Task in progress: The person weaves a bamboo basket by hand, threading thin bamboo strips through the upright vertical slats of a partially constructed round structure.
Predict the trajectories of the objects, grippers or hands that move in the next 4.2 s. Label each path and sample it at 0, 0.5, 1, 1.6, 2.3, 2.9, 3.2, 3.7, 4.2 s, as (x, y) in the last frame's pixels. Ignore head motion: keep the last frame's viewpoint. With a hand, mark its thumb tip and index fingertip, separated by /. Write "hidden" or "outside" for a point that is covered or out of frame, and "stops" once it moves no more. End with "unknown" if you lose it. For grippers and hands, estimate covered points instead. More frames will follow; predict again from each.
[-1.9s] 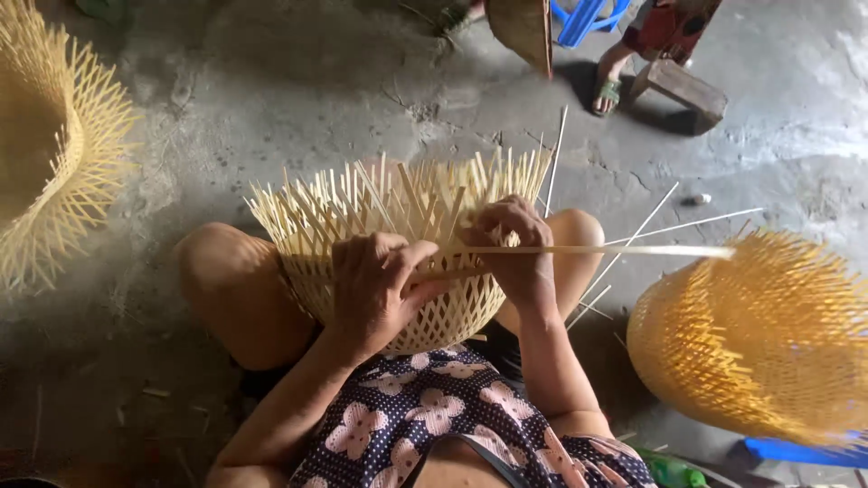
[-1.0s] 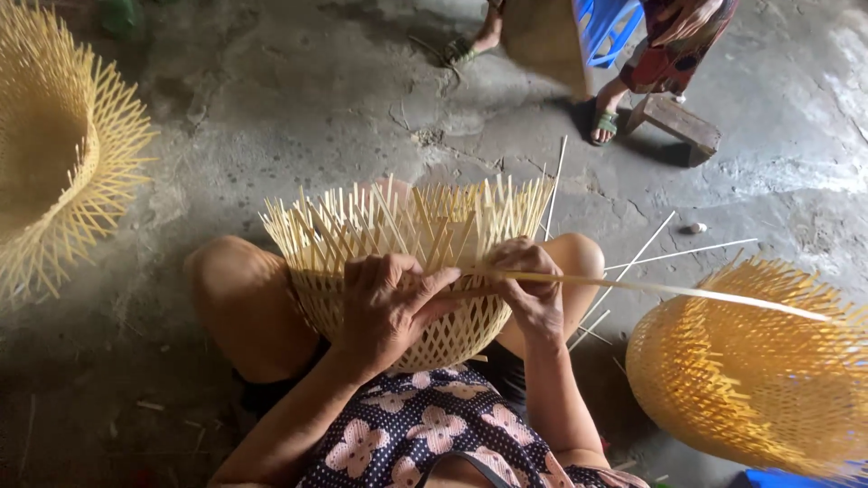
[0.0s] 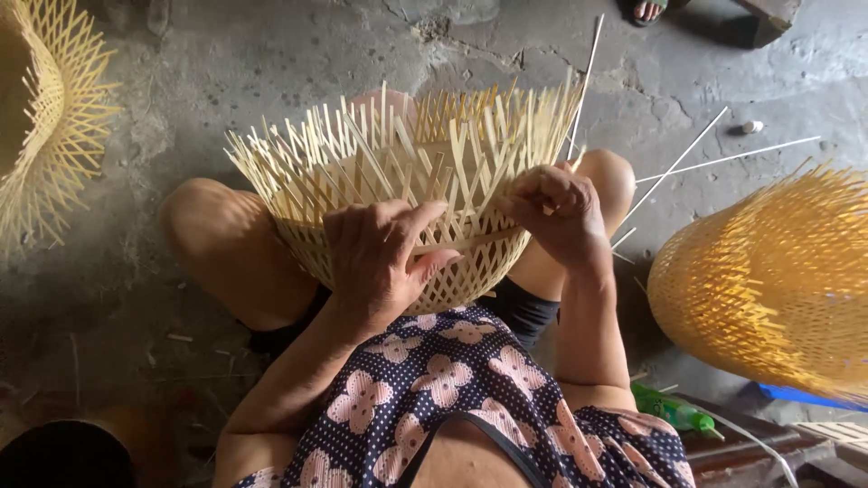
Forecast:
pale partly woven bamboo basket: (404, 201) (404, 202) (402, 211) (404, 208) (400, 204) (403, 216) (403, 213) (401, 218) (397, 218)
long thin bamboo strip: (559, 179) (546, 185) (545, 190) (533, 189) (527, 189) (560, 187) (556, 186) (549, 191) (547, 192)
left hand: (463, 256)/(436, 202) (455, 255)/(427, 199) (454, 259)/(426, 201) (455, 260)/(423, 202) (458, 258)/(420, 201) (458, 258)/(417, 197) (457, 257)/(422, 196) (459, 262)/(421, 196) (459, 260)/(418, 204)
right hand: (500, 203)/(517, 200) (496, 244)/(508, 197) (501, 247)/(509, 203) (480, 221)/(486, 220) (496, 196)/(513, 195) (458, 191)/(474, 188) (461, 185)/(486, 173) (446, 217)/(460, 214) (504, 203)/(514, 192)

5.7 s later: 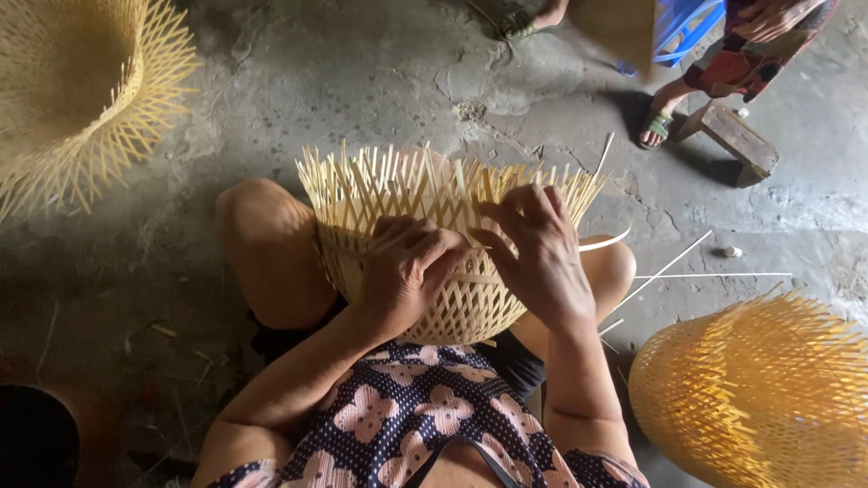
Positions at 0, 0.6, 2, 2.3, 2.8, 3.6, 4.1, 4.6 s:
pale partly woven bamboo basket: (441, 244) (436, 249) (440, 246) (429, 267) (434, 250) (438, 243) (436, 239) (407, 312)
long thin bamboo strip: (563, 248) (560, 253) (570, 245) (576, 264) (582, 251) (582, 241) (545, 262) (510, 313)
left hand: (467, 250)/(456, 248) (460, 252)/(445, 218) (430, 265)/(421, 240) (465, 302)/(451, 241) (467, 296)/(447, 242) (482, 286)/(477, 241) (486, 290)/(485, 245) (456, 342)/(450, 300)
right hand: (471, 230)/(476, 209) (473, 246)/(475, 231) (554, 246)/(563, 244) (520, 264)/(527, 259) (518, 264)/(532, 264) (511, 253)/(521, 252) (512, 257)/(523, 257) (469, 320)/(484, 308)

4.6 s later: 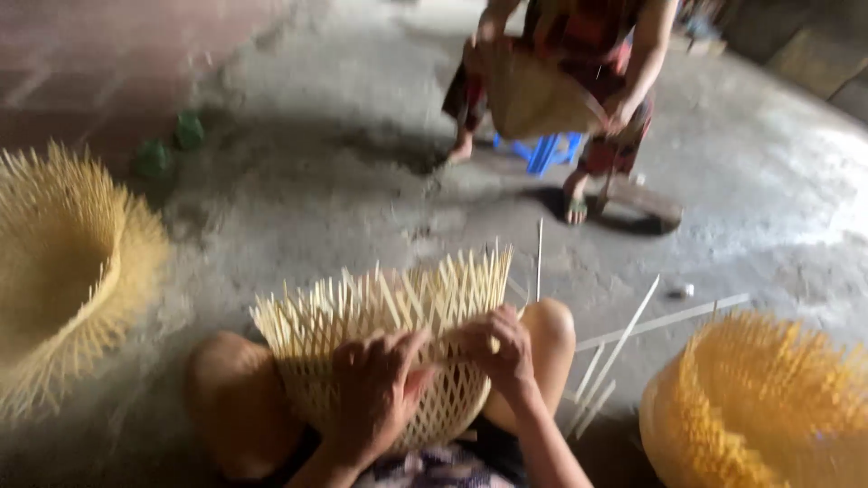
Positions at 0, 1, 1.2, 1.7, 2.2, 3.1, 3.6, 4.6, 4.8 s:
pale partly woven bamboo basket: (387, 350) (397, 272) (397, 274) (394, 277) (396, 278) (392, 279) (392, 275) (379, 286) (381, 281)
long thin bamboo strip: (488, 332) (488, 268) (488, 271) (489, 272) (490, 269) (488, 272) (488, 269) (478, 279) (481, 277)
left hand: (438, 372)/(422, 332) (379, 308)/(350, 274) (405, 324)/(370, 286) (381, 331)/(344, 286) (370, 317)/(334, 275) (348, 330)/(313, 288) (405, 320)/(357, 270) (427, 319)/(387, 274) (426, 320)/(386, 276)
right hand: (453, 345)/(465, 331) (472, 271)/(482, 272) (474, 273)/(484, 272) (476, 273)/(485, 274) (480, 273)/(487, 273) (479, 275)/(491, 275) (481, 272)/(491, 273) (466, 278)/(474, 277) (465, 277)/(475, 274)

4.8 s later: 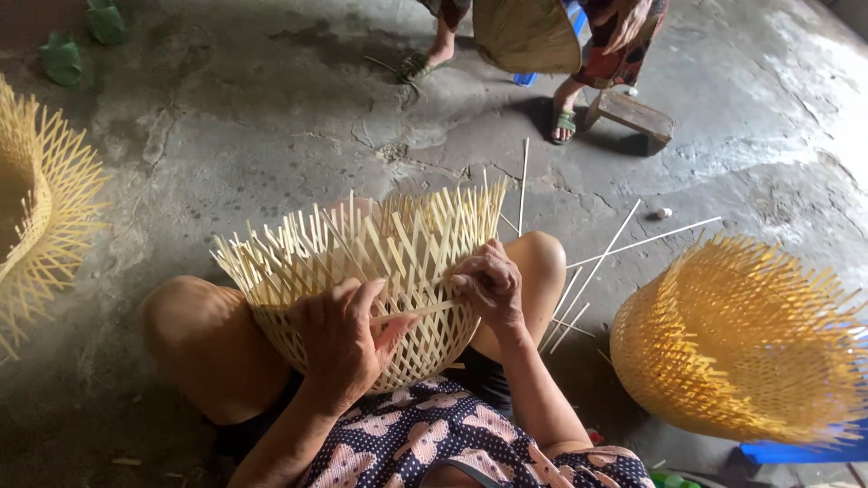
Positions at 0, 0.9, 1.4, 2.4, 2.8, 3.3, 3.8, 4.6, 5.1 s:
pale partly woven bamboo basket: (369, 287) (385, 289) (373, 286) (404, 280) (395, 289) (391, 284) (389, 290) stops
long thin bamboo strip: (464, 274) (508, 254) (503, 263) (555, 265) (521, 252) (502, 255) (498, 261) (507, 255) (529, 210)
left hand: (416, 321)/(375, 280) (352, 313)/(301, 285) unknown
right hand: (449, 276)/(458, 273) (496, 275)/(503, 247) (504, 267)/(502, 244) (532, 243)/(497, 243) (515, 254)/(487, 251) (455, 341)/(458, 309) (432, 364)/(429, 323) (477, 290)/(477, 272) (402, 276)/(412, 248)

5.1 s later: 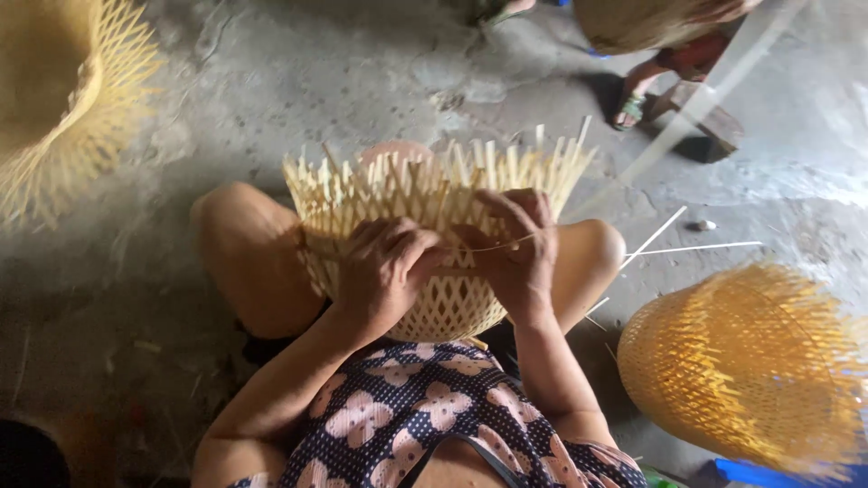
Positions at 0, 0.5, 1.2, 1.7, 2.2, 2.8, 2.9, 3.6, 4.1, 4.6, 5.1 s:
long thin bamboo strip: (610, 190) (646, 276) (633, 327) (637, 279) (598, 209) (550, 236) (547, 235) (547, 234) (535, 238) (569, 237) (594, 253)
left hand: (439, 254)/(431, 243) (450, 250)/(433, 239) (447, 257)/(439, 250) (440, 254)/(440, 245) (448, 261)/(447, 237) (442, 262)/(438, 250) (446, 264)/(443, 255) (451, 264)/(443, 241) (443, 259)/(444, 243) (442, 259)/(442, 237) (453, 263)/(449, 237)
right hand: (455, 228)/(473, 201) (451, 229)/(465, 218) (475, 255)/(485, 254) (469, 275)/(477, 262) (474, 241)/(484, 237) (487, 241)/(497, 231) (486, 241)/(496, 230) (483, 239)/(496, 228) (479, 259)/(489, 245) (472, 295)/(484, 247) (527, 255)/(535, 235)

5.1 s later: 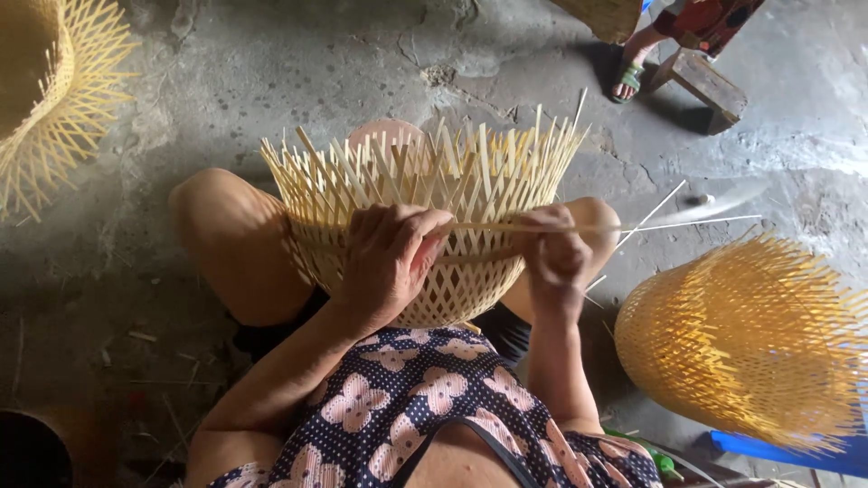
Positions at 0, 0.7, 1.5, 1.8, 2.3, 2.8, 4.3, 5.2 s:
long thin bamboo strip: (590, 228) (600, 215) (644, 247) (650, 237) (651, 234) (565, 204) (676, 210) (554, 211)
right hand: (522, 232)/(530, 211) (477, 205)/(489, 186) (479, 213)/(490, 206) (461, 214)/(476, 188) (499, 248)/(507, 240) (512, 211)/(523, 201) (503, 193)/(513, 174) (525, 212)/(537, 206)

